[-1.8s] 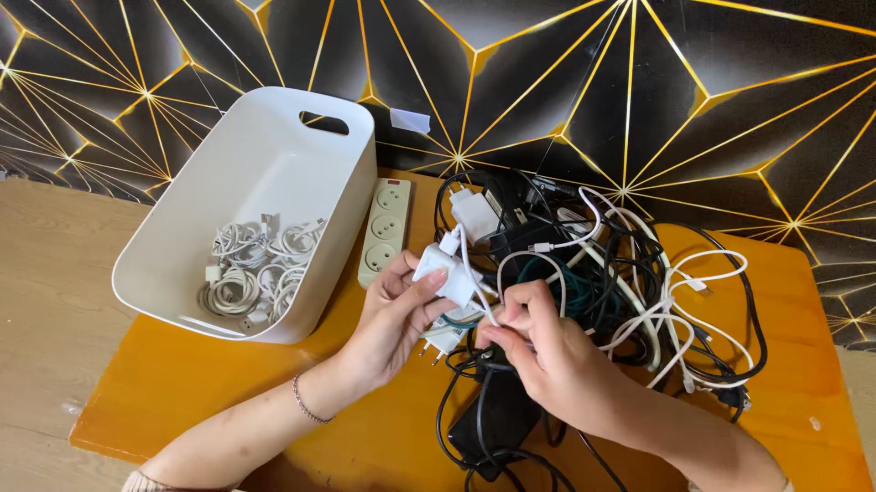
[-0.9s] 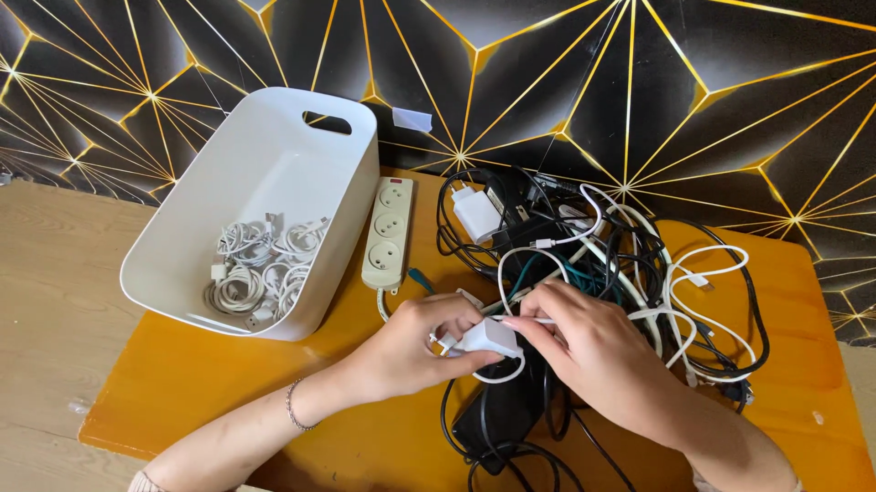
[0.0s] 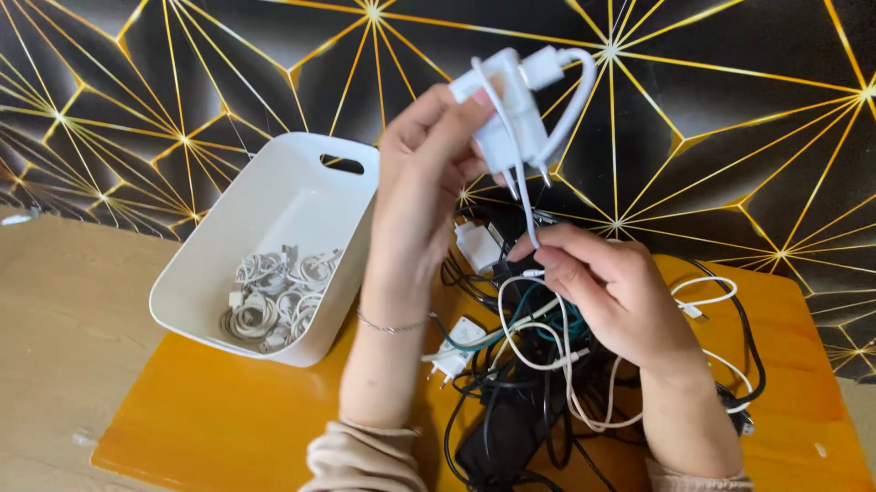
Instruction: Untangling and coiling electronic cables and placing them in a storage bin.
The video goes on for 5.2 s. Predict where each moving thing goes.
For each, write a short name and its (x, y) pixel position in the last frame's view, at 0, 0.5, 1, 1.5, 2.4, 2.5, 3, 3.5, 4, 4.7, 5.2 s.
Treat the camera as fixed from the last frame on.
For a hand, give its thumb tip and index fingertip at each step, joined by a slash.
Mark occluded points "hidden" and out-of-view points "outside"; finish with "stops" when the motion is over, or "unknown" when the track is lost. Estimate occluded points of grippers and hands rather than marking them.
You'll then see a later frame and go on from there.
white charger with attached cable: (504, 112) (538, 259) (553, 144) (556, 156) (534, 139) (537, 136) (528, 269) (558, 159) (589, 160) (593, 174) (560, 156)
left hand: (482, 98)/(497, 106) (540, 274)/(552, 251) (548, 142)/(545, 132) (535, 147)/(551, 149) (526, 135)/(532, 134) (519, 130)/(532, 130) (533, 267)/(520, 256) (545, 163)/(551, 149) (564, 173)/(568, 167) (572, 167)/(588, 168) (574, 163)/(577, 124)
right hand: (545, 262)/(523, 255) (578, 229)/(590, 227) (567, 216)/(560, 237) (566, 224)/(552, 236) (590, 216)/(579, 224) (569, 232)/(559, 234) (573, 238)/(597, 228) (575, 226)/(562, 224) (615, 212)/(607, 201) (590, 239)/(581, 241) (609, 222)/(616, 204)

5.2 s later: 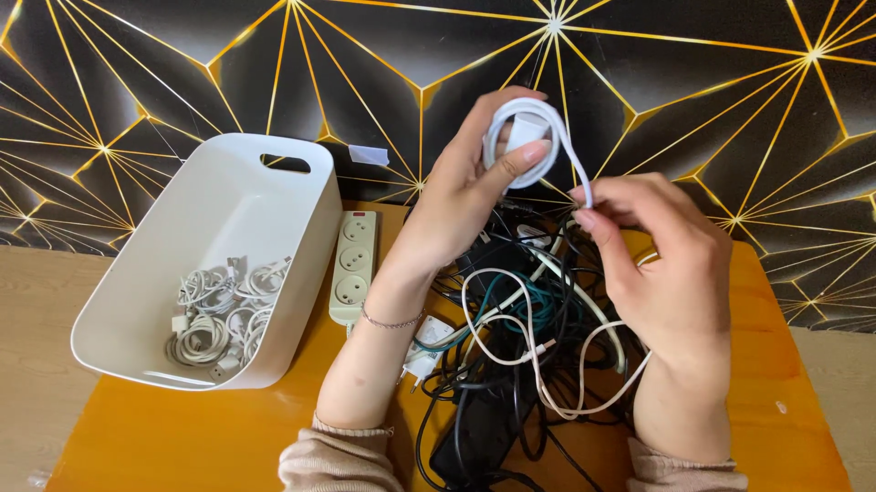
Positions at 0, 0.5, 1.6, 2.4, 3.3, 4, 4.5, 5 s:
white charger with attached cable: (527, 141) (552, 158) (550, 163) (503, 122) (513, 155) (537, 168) (518, 172) (497, 209)
left hand: (542, 148)/(542, 103) (562, 163)/(555, 125) (534, 140)/(572, 123) (465, 107)/(497, 58) (535, 145)/(535, 108) (564, 176)/(569, 136) (515, 116)/(547, 114) (537, 241)/(515, 160)
right hand: (584, 210)/(590, 190) (567, 198)/(594, 192) (560, 207)/(577, 176) (589, 211)/(596, 191) (555, 200)/(559, 172) (548, 201)/(545, 166) (585, 196)/(572, 190) (542, 185)/(503, 163)

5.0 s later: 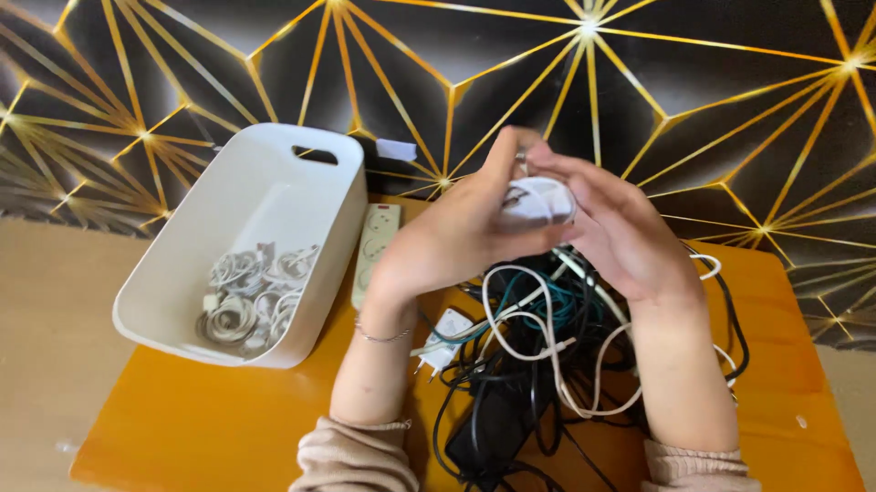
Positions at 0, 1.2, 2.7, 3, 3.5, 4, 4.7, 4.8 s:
white charger with attached cable: (537, 202) (268, 229) (269, 221) stops
white USB power adapter: (445, 340) (445, 340) (415, 324) (410, 322) (409, 271) (427, 257) (448, 282) (451, 283)
off-white USB cable: (552, 339) (552, 339) (510, 321) (510, 320) (510, 318) (513, 302) (492, 315) (491, 319)
left hand: (572, 236)/(555, 157) (248, 237)/(251, 208) (420, 324)/(431, 303) (421, 324)/(424, 302) (423, 275)/(426, 256) (444, 253)/(453, 229) (461, 311)/(484, 277) (461, 309)/(485, 279)
right hand: (577, 184)/(539, 162) (271, 214)/(271, 220) (493, 305)/(489, 302) (530, 317)/(496, 307) (552, 323)/(524, 297) (531, 299)/(520, 280) (530, 286)/(537, 271) (512, 293)/(513, 261)

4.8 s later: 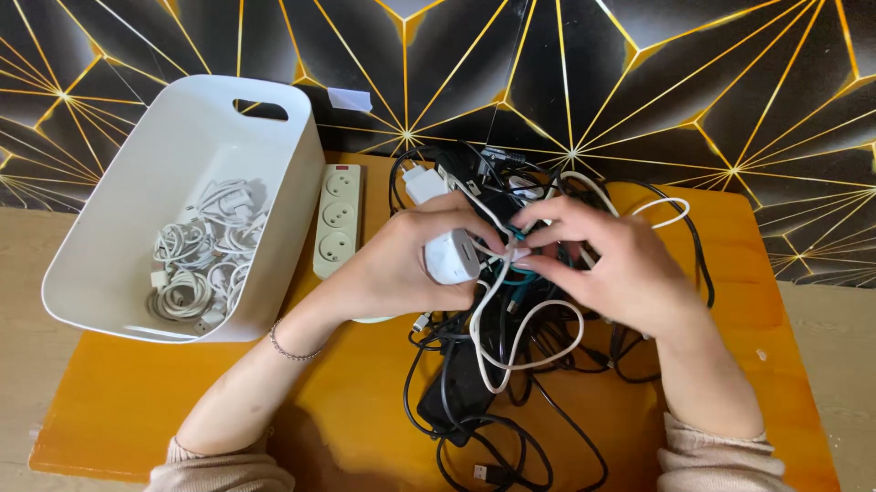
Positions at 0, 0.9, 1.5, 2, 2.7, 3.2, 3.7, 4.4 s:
white USB power adapter: (452, 257) (350, 215) (409, 240) (451, 310) (472, 325) (487, 346) stops
off-white USB cable: (504, 298) (598, 173) (601, 169) (576, 216) (610, 252) (572, 309) (589, 327) (584, 330)
left hand: (469, 291)/(497, 254) (401, 217)/(385, 194) (449, 251)/(443, 226) (477, 301)/(468, 286) (495, 348)/(482, 305) (504, 380)/(505, 330) stops
right hand: (524, 265)/(524, 227) (630, 193)/(611, 159) (757, 153)/(733, 133) (485, 301)/(466, 276) (578, 191)/(566, 172) (519, 327)/(509, 308) (534, 335)/(520, 324) (534, 326)/(518, 319)

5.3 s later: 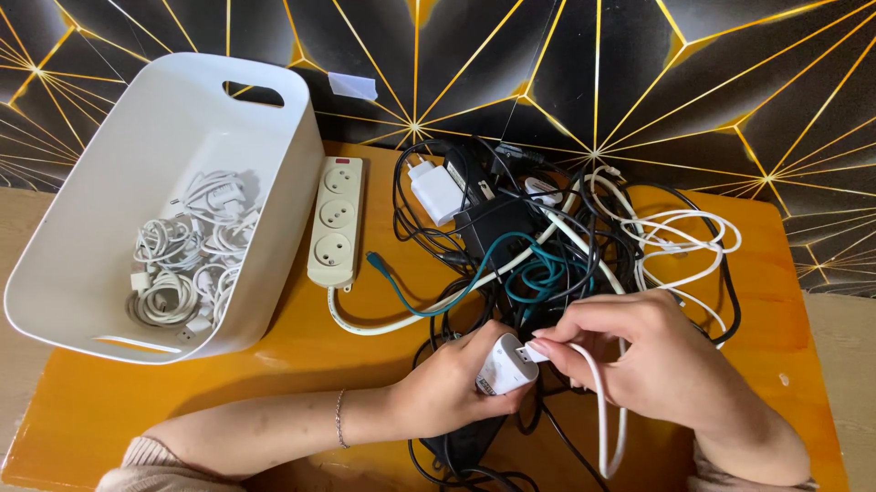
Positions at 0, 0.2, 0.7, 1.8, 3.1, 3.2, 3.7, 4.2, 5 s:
white USB power adapter: (505, 366) (510, 372) (500, 361) (487, 313) (465, 283) (479, 315) (465, 305) (463, 264) (473, 393)
off-white USB cable: (600, 390) (603, 393) (578, 393) (553, 282) (463, 337) (488, 357) (511, 301) (465, 260) (512, 370)
left hand: (520, 403)/(513, 350) (521, 410)/(517, 357) (523, 394)/(504, 350) (474, 295)/(504, 281) (434, 271)/(454, 240) (454, 299)/(477, 261) (468, 324)/(465, 287) (454, 268)/(436, 252) (463, 374)/(497, 361)
right hand: (540, 353)/(555, 349) (540, 361)/(546, 347) (523, 342)/(521, 331) (546, 339)/(510, 339) (548, 358)/(547, 345) (549, 360)/(544, 334) (559, 315)/(572, 312) (499, 363)/(491, 347) (539, 401)/(538, 362)

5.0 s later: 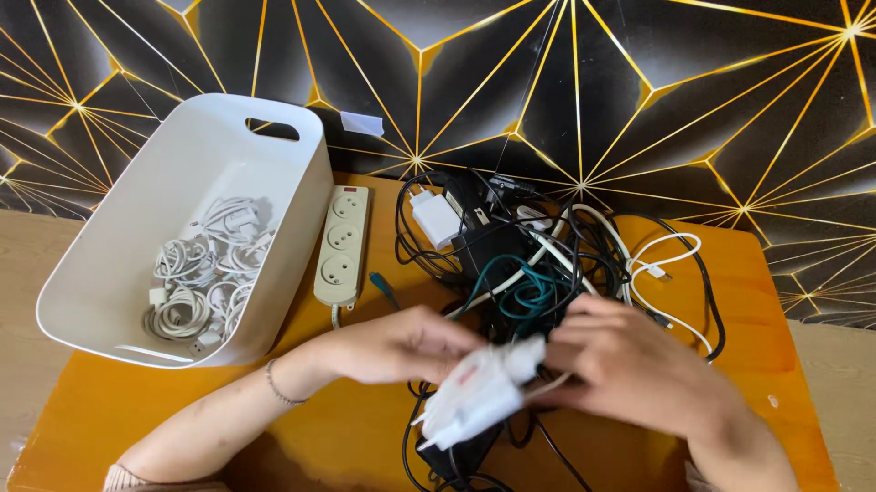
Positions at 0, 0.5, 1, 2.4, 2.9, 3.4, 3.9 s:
white USB power adapter: (472, 396) (476, 311) (509, 221) (529, 273) (509, 242) (521, 259) (523, 280)
off-white USB cable: (509, 376) (503, 310) (505, 205) (550, 250) (534, 238) (540, 256) (538, 290)
left hand: (464, 378)/(496, 367) (476, 330)/(476, 294) (492, 213)/(494, 209) (517, 242)/(555, 231) (522, 222)/(534, 187) (523, 230)/(547, 213) (529, 239)/(555, 260)
right hand: (535, 406)/(534, 369) (534, 321)/(563, 333) (537, 315)/(535, 332) (601, 254)/(594, 217) (615, 234)/(604, 207) (569, 264)/(585, 228) (560, 295)/(556, 264)

